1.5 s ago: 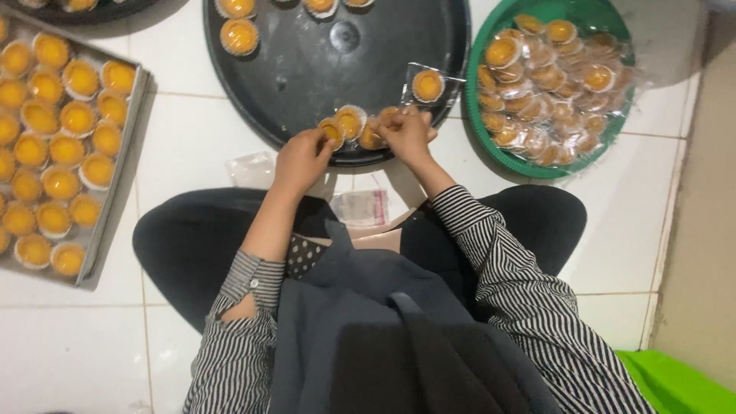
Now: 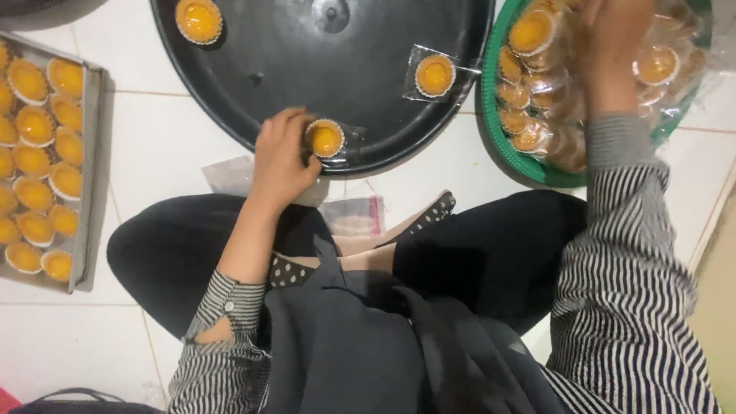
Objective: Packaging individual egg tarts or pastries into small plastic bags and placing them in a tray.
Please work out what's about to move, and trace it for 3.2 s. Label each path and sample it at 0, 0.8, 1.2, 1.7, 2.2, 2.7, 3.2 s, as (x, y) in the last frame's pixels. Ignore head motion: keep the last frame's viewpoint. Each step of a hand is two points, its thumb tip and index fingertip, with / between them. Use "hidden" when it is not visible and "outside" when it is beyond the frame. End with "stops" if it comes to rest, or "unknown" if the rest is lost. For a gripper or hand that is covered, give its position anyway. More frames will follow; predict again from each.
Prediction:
wrapped egg tart: (435, 76) (435, 76) (446, 88) hidden hidden hidden hidden
wrapped egg tart: (325, 139) (414, 77) (436, 90) hidden hidden hidden hidden
small clear plastic bag: hidden hidden hidden hidden hidden (356, 210) (328, 190)
left hand: (312, 157)/(311, 120) (406, 100)/(417, 59) (424, 96)/(432, 73) (397, 149)/(390, 134) (340, 186)/(343, 181) (348, 223)/(346, 214) (323, 228)/(310, 187)

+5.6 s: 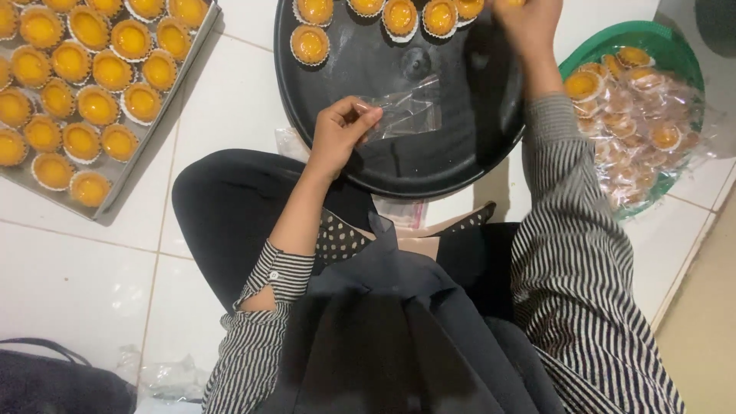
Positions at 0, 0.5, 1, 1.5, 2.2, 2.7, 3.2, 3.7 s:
small clear plastic bag: (405, 112) (404, 135) (411, 148) (398, 170) (540, 197) stops
egg tart in paper cup: (512, 3) (443, 135) (429, 148) (402, 174) (549, 208) stops
stack of clear plastic bags: (400, 212) (400, 212) (400, 212) (400, 212) (413, 200) (424, 190) (399, 156) (393, 168)
left hand: (378, 111)/(374, 120) (386, 119)/(377, 128) (392, 136)/(389, 130) (400, 144)/(399, 145) (412, 213)/(439, 201) (407, 186)/(417, 176) (389, 165)/(395, 120) (388, 172)/(386, 137)
right hand: (489, 3)/outside (459, 124)/(444, 96) (447, 127)/(435, 109) (422, 130)/(413, 139) (535, 125)/(529, 128) (454, 163)/(447, 158) (444, 162)/(440, 170) (418, 158)/(418, 162)

